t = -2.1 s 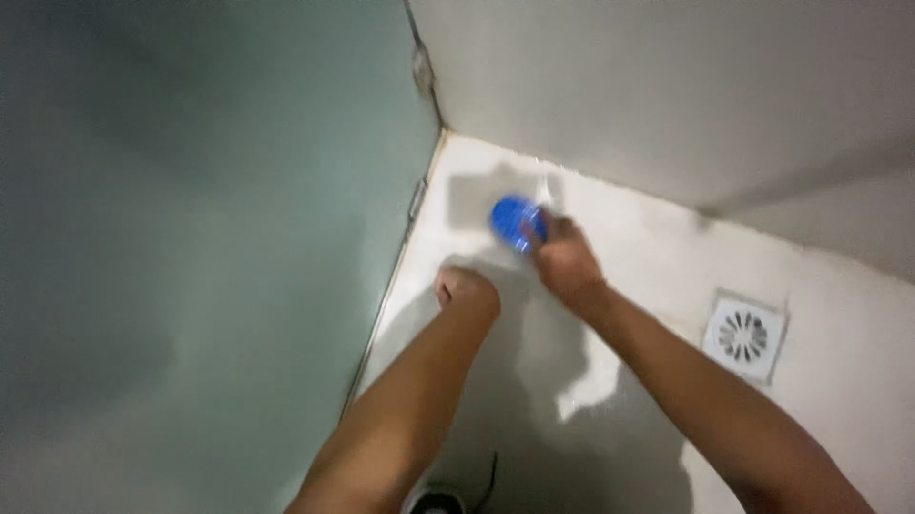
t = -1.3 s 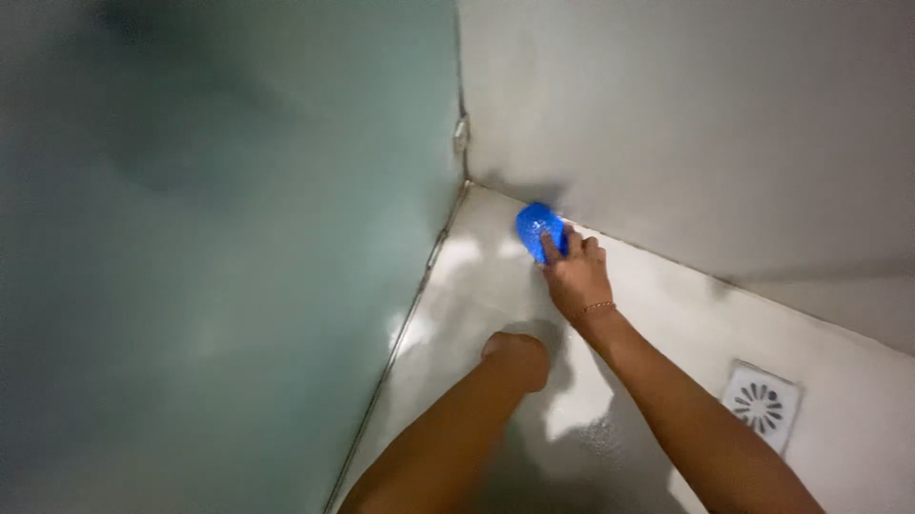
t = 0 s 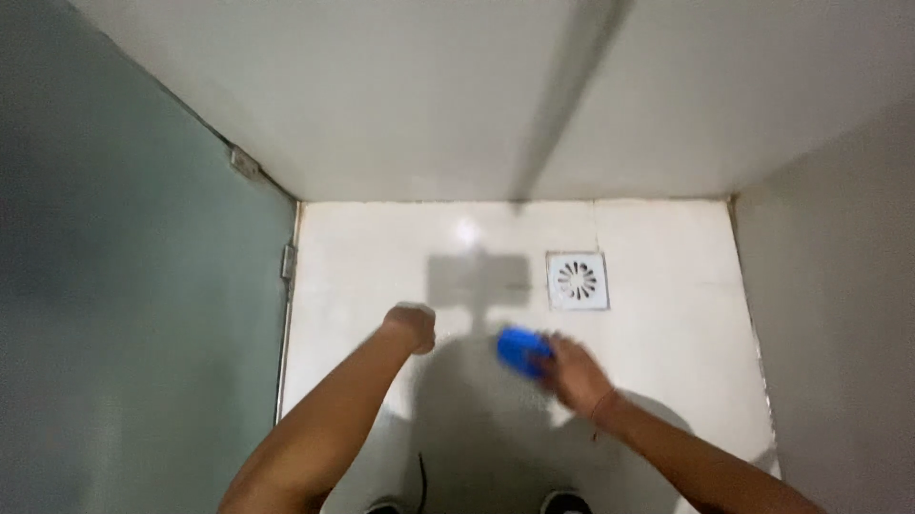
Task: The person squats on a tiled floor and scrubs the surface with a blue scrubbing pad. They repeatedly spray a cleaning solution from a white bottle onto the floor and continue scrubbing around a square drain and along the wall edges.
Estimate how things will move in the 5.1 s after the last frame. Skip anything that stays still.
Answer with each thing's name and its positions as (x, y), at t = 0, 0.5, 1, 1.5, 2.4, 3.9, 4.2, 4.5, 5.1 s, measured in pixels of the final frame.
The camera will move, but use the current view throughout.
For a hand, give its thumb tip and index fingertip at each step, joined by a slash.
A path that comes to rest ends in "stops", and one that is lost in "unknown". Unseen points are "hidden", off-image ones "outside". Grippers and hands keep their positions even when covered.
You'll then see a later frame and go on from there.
blue scrub brush: (525, 351) (537, 349) (566, 355) (586, 351) (635, 355) (642, 358) (708, 351) (641, 363) (563, 334)
left hand: (416, 339)/(410, 344) (430, 343)/(418, 347) (422, 341)/(411, 348) (418, 345)/(405, 355) (424, 353)/(414, 353) (424, 349)/(409, 352) (432, 349)/(414, 355) (421, 355)/(407, 355) (421, 358)/(409, 361)
right hand: (543, 380)/(533, 353) (542, 367)/(539, 344) (565, 388)/(569, 359) (580, 380)/(589, 350) (627, 376)/(642, 353) (634, 381)/(649, 356) (681, 367)/(706, 349) (633, 388)/(645, 364) (573, 352)/(572, 331)

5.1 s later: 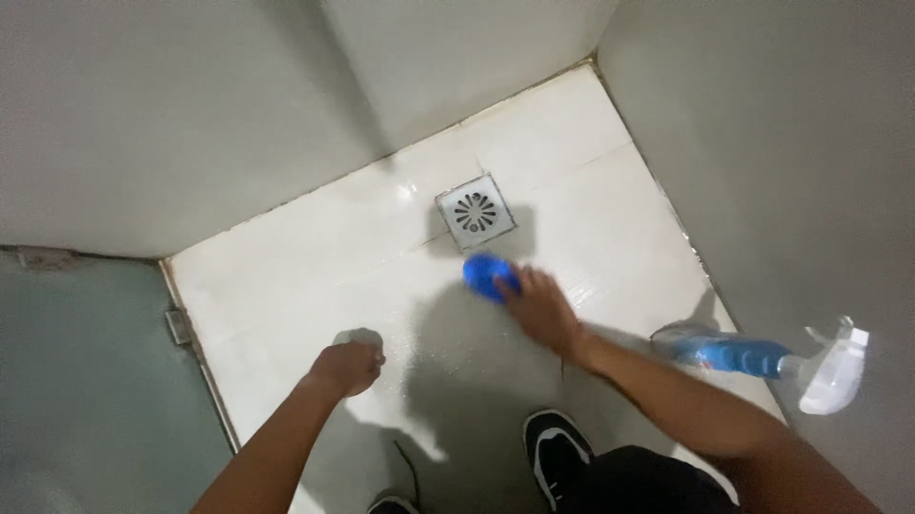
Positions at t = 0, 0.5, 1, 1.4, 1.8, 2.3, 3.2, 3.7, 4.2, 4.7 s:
blue scrub brush: (492, 278) (465, 322) (484, 322) (507, 282) (597, 221) (546, 206) (374, 414) (511, 331) (560, 315) (588, 399)
left hand: (376, 363)/(368, 369) (372, 358)/(366, 360) (372, 361)/(364, 366) (367, 362)/(360, 363) (370, 361)/(363, 360) (367, 363)/(360, 369) (327, 364)/(324, 365) (428, 329)/(429, 321) (540, 452)/(541, 425) (569, 461)/(554, 450)
right hand: (507, 292)/(500, 270) (485, 331)/(471, 310) (502, 319)/(503, 297) (521, 315)/(514, 286) (581, 253)/(594, 225) (542, 240)/(547, 211) (397, 399)/(393, 389) (528, 348)/(517, 314) (540, 335)/(546, 310) (575, 404)/(586, 380)

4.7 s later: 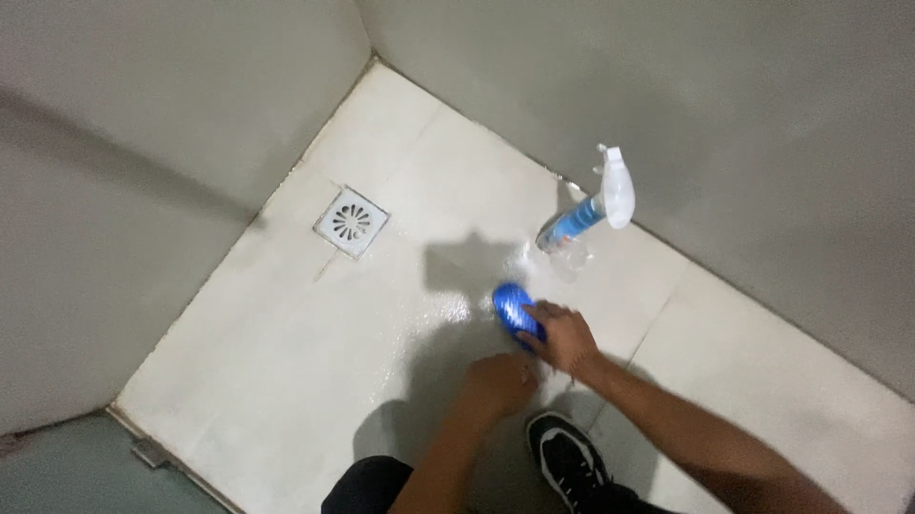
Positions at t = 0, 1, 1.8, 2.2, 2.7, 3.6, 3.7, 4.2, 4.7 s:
blue scrub brush: (519, 314) (542, 334) (542, 334) (542, 334) (542, 334) (508, 244) (525, 238) (561, 257) (495, 217)
spray bottle with white trigger head: (588, 213) (651, 334) (721, 464) (692, 392) (511, 327) (448, 331) (459, 331) (512, 319) (504, 314)
left hand: (530, 370)/(522, 370) (559, 384)/(552, 378) (634, 423)/(619, 405) (664, 435)/(646, 358) (517, 341)/(501, 315) (447, 365)/(445, 343) (460, 366)/(458, 344) (501, 355)/(508, 337) (499, 352)/(505, 333)
right hand: (526, 325)/(524, 301) (612, 318)/(612, 283) (696, 437)/(698, 414) (647, 382)/(653, 353) (522, 368)/(537, 279) (500, 266)/(498, 239) (522, 258)/(523, 235) (553, 282)/(552, 254) (504, 240)/(484, 223)

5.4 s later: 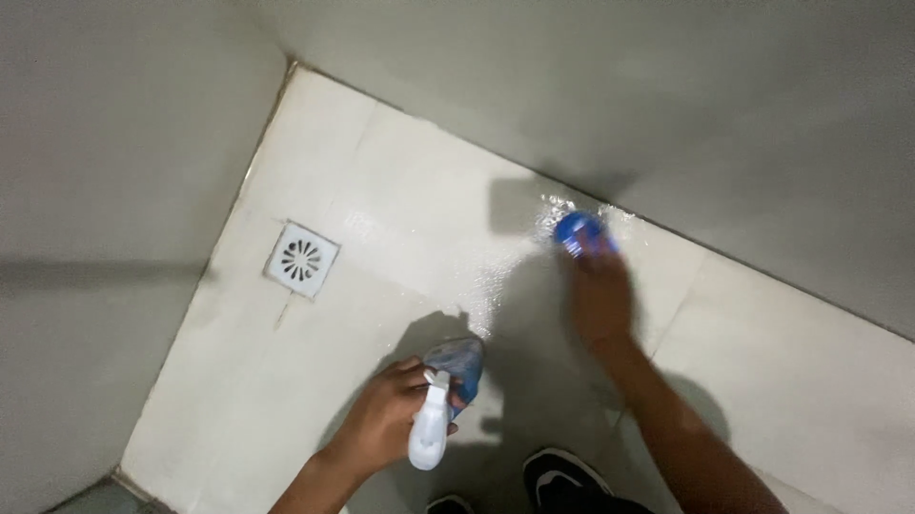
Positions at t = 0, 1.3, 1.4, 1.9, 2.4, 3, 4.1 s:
blue scrub brush: (583, 238) (478, 167) (461, 176) (493, 193) (538, 231) (513, 291) (501, 270)
right hand: (570, 266)/(565, 241) (477, 205)/(459, 182) (477, 213)/(446, 192) (503, 235)/(479, 209) (532, 271)/(517, 245) (522, 324)/(502, 296) (506, 297)/(491, 275)

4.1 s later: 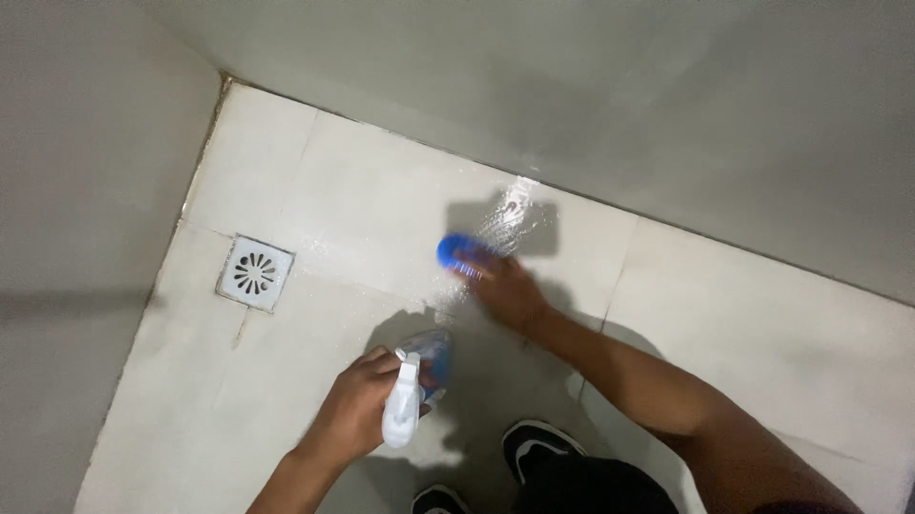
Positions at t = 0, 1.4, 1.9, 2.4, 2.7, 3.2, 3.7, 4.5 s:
blue scrub brush: (466, 257) (500, 287) (523, 297) (528, 312) (585, 223) (558, 204) (506, 200) (471, 206)
right hand: (473, 282)/(456, 262) (520, 309)/(479, 285) (539, 326)/(512, 300) (544, 342)/(522, 317) (568, 257)/(560, 230) (548, 239)/(543, 214) (507, 233)/(489, 211) (476, 239)/(459, 221)

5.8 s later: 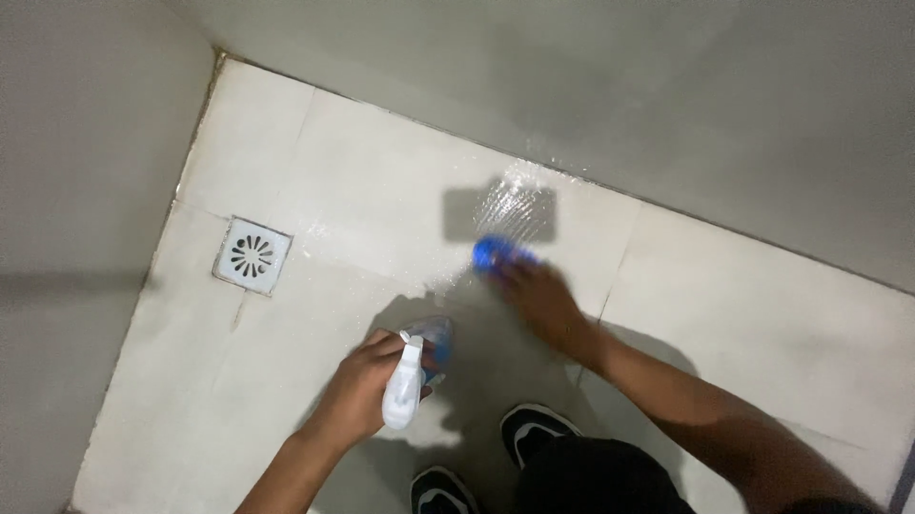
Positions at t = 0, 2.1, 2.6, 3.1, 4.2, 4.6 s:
blue scrub brush: (502, 260) (582, 290) (615, 291) (597, 237) (549, 286) (611, 257)
spray bottle with white trigger head: (416, 368) (475, 378) (496, 351) (522, 345) (507, 340) (507, 343)
left hand: (430, 396)/(432, 373) (481, 394)/(478, 381) (483, 364)/(496, 360) (528, 369)/(511, 371) (519, 395)/(512, 363) (513, 398)/(508, 357)
right hand: (516, 285)/(482, 266) (594, 324)/(584, 313) (604, 322)/(611, 301) (597, 279)/(575, 246) (563, 309)/(535, 287) (603, 294)/(591, 277)

